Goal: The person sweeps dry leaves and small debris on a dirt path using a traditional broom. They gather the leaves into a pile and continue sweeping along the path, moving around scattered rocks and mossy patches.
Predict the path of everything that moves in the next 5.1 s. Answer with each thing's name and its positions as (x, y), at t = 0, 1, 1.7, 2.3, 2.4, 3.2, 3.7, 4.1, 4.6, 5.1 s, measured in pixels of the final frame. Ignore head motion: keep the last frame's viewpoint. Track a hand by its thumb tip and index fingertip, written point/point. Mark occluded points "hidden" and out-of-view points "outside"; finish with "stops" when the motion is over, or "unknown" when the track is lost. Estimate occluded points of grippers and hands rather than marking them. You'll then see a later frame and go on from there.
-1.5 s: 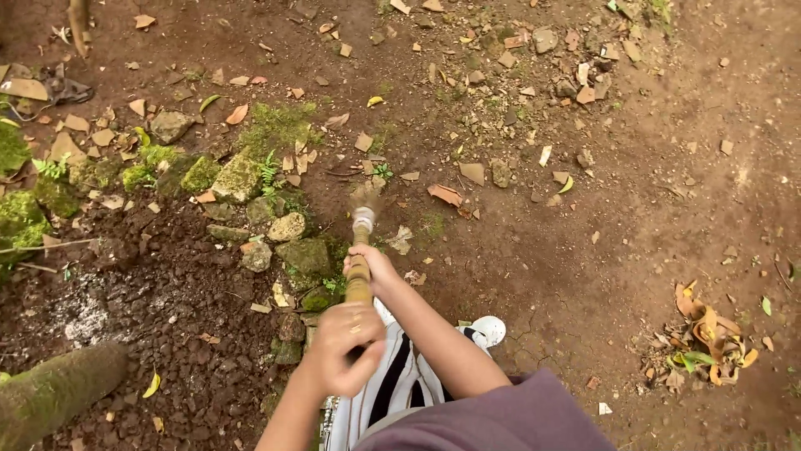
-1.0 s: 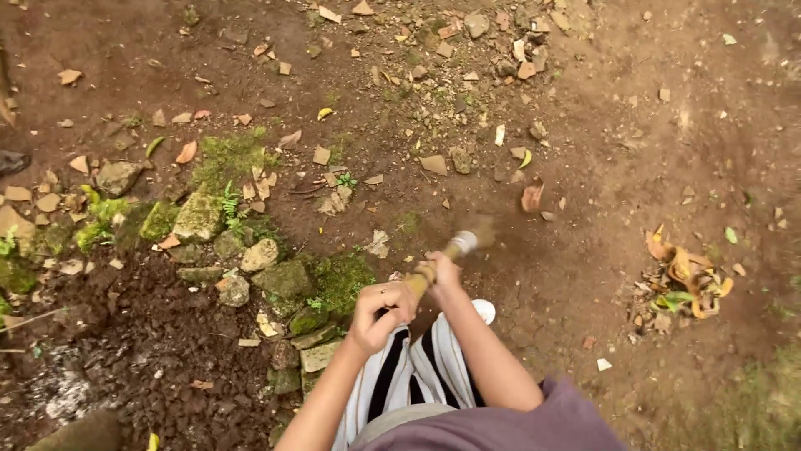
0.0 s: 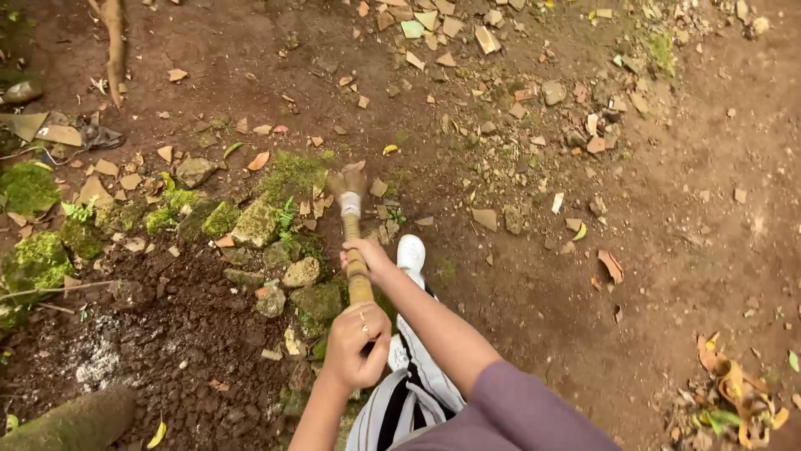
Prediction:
bamboo-handled stick broom: (353, 241) (455, 89) (156, 52) (63, 1) (68, 20) outside outside (324, 30) outside outside
oval orange leaf: (258, 160) (258, 160) (258, 160) (258, 160) (258, 160) (258, 160) outside (488, 166) (563, 257) (563, 257)
narrow green leaf: (232, 149) (232, 149) (232, 149) (113, 13) outside (406, 95) (406, 95) (406, 95) (406, 95) outside
left hand: (387, 334)/(386, 346) (454, 84)/(450, 92) (150, 8)/(155, 25) outside outside outside outside outside/(249, 5) outside outside
right hand: (345, 248)/(348, 247) (446, 121)/(447, 128) (182, 106)/(189, 112) (99, 75)/(122, 78) (104, 77)/(117, 84) (175, 33)/(178, 38) (266, 49)/(286, 58) (329, 71)/(340, 77) outside (323, 19)/(349, 38)

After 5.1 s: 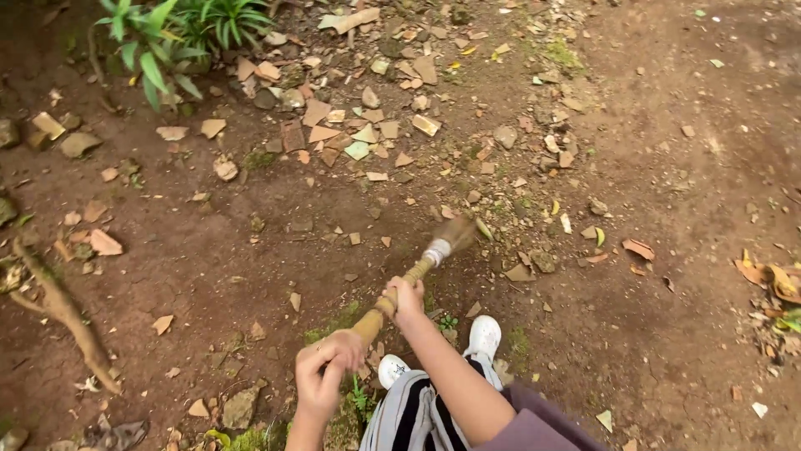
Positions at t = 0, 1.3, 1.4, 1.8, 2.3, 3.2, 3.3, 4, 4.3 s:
bamboo-handled stick broom: (407, 281) (658, 215) (687, 215) (704, 232) (723, 240) (721, 360) (725, 361) (762, 264) outside
narrow green leaf: (483, 228) (759, 202) (779, 200) (678, 265) stops
left hand: (350, 347)/(358, 370) (701, 228)/(710, 241) (711, 218)/(721, 232) outside outside outside outside/(797, 427) outside outside
right hand: (386, 284)/(406, 275) (605, 226)/(602, 229) (619, 225)/(621, 227) (661, 233)/(652, 238) (643, 250)/(638, 254) (675, 344)/(670, 347) (673, 347)/(671, 350) (693, 266)/(684, 267) (756, 256)/(744, 258)

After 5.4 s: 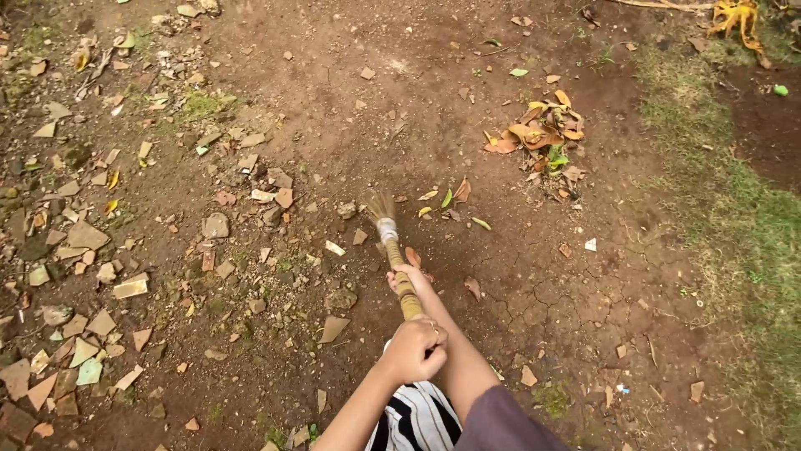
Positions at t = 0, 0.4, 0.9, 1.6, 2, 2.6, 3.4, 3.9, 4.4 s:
bamboo-handled stick broom: (398, 266) (446, 302) (478, 318) (471, 251) (437, 214) (470, 158) (515, 182) (505, 152) (577, 160)
curled reddish-brown leaf: (462, 190) (493, 193) (482, 182) (482, 182) (482, 182) (515, 120) (535, 110) (535, 110) hidden
left hand: (440, 351)/(435, 361) (492, 405)/(485, 416) (530, 399)/(514, 412) (466, 256)/(454, 282) (419, 133)/(405, 170) (432, 119)/(418, 152) (494, 176)/(478, 189) (511, 99)/(498, 129) (546, 152)/(540, 149)
right hand: (393, 267)/(396, 255) (431, 302)/(429, 301) (464, 305)/(466, 308) (460, 245)/(460, 249) (432, 228)/(430, 230) (460, 172)/(457, 180) (502, 195)/(498, 200) (486, 169)/(488, 172) (554, 158)/(554, 164)

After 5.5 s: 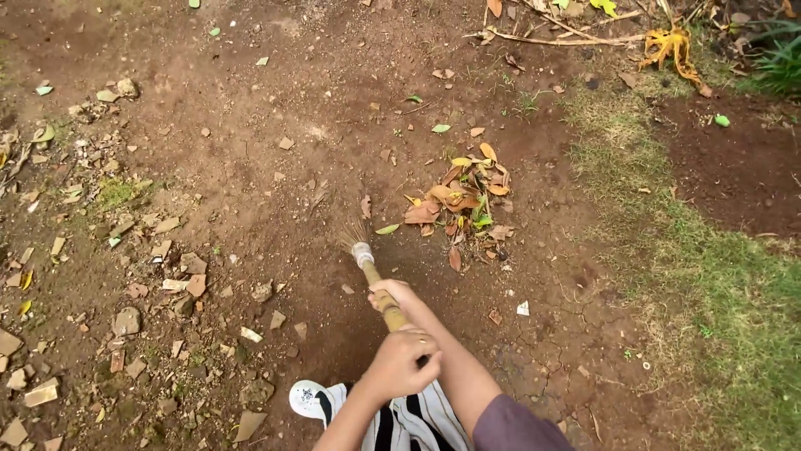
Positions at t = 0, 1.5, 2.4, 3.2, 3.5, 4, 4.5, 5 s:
bamboo-handled stick broom: (379, 288) (365, 153) (384, 99) (467, 128) (532, 223) (539, 166) (529, 211) (537, 157)
pile of dry leaves: (464, 203) (464, 203) (464, 203) (464, 203) (464, 203) (558, 117) (549, 111) (564, 80)
left hand: (439, 356)/(419, 369) (369, 179)/(359, 181) (368, 96)/(359, 99) (436, 71)/(428, 123) (518, 176)/(518, 197) (587, 166)/(566, 169) (555, 182)/(544, 192) (596, 132)/(576, 165)
right hand: (372, 289)/(372, 289) (367, 164)/(365, 169) (390, 121)/(392, 127) (444, 162)/(445, 166) (505, 237)/(506, 239) (498, 184)/(503, 186) (489, 225)/(496, 228) (492, 180)/(490, 187)

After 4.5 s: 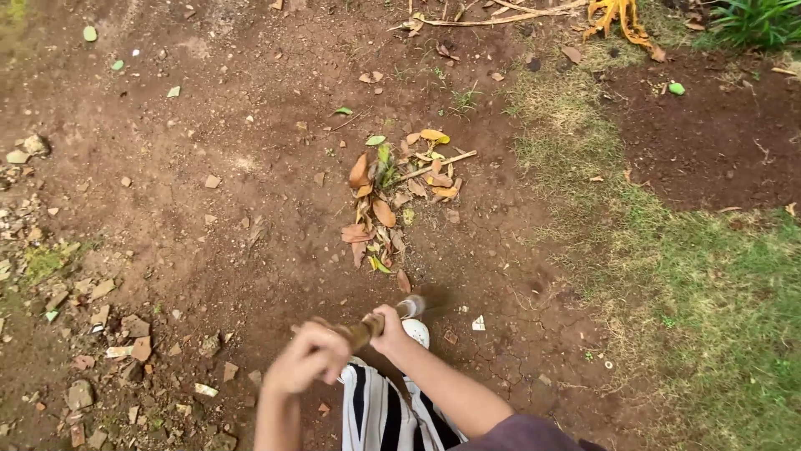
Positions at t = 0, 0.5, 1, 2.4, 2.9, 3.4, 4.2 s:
bamboo-handled stick broom: (379, 322) (362, 278) (405, 258) (242, 290) (276, 243) (347, 215) (426, 140)
pile of dry leaves: (396, 194) (388, 174) (392, 183) (392, 183) (307, 160) (375, 171) (375, 171)
left hand: (344, 352)/(322, 378) (303, 372)/(305, 393) (403, 324)/(395, 341) (172, 301)/(167, 332) (154, 276)/(164, 302) (275, 227)/(278, 256) (370, 110)/(400, 141)
right hand: (371, 307)/(378, 310) (356, 269)/(358, 272) (396, 252)/(400, 257) (266, 278)/(270, 283) (308, 232)/(313, 236) (361, 216)/(361, 224) (412, 156)/(413, 171)

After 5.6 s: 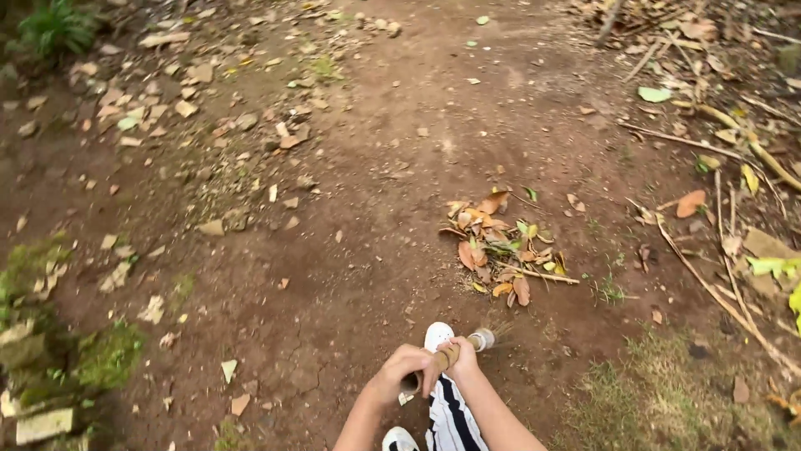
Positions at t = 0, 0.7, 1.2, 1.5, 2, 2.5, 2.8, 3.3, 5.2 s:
bamboo-handled stick broom: (451, 352) (399, 294) (415, 211) (396, 161) (290, 92) (215, 18) outside outside outside
left hand: (434, 365)/(427, 396) (360, 285)/(374, 307) (450, 225)/(449, 226) (412, 151)/(411, 160) (303, 74)/(299, 80) outside outside outside unknown
right hand: (448, 336)/(449, 340) (411, 285)/(417, 284) (406, 201)/(414, 204) (391, 172)/(401, 177) (298, 112)/(302, 116) (236, 59)/(243, 62) (194, 13)/(200, 15) outside outside

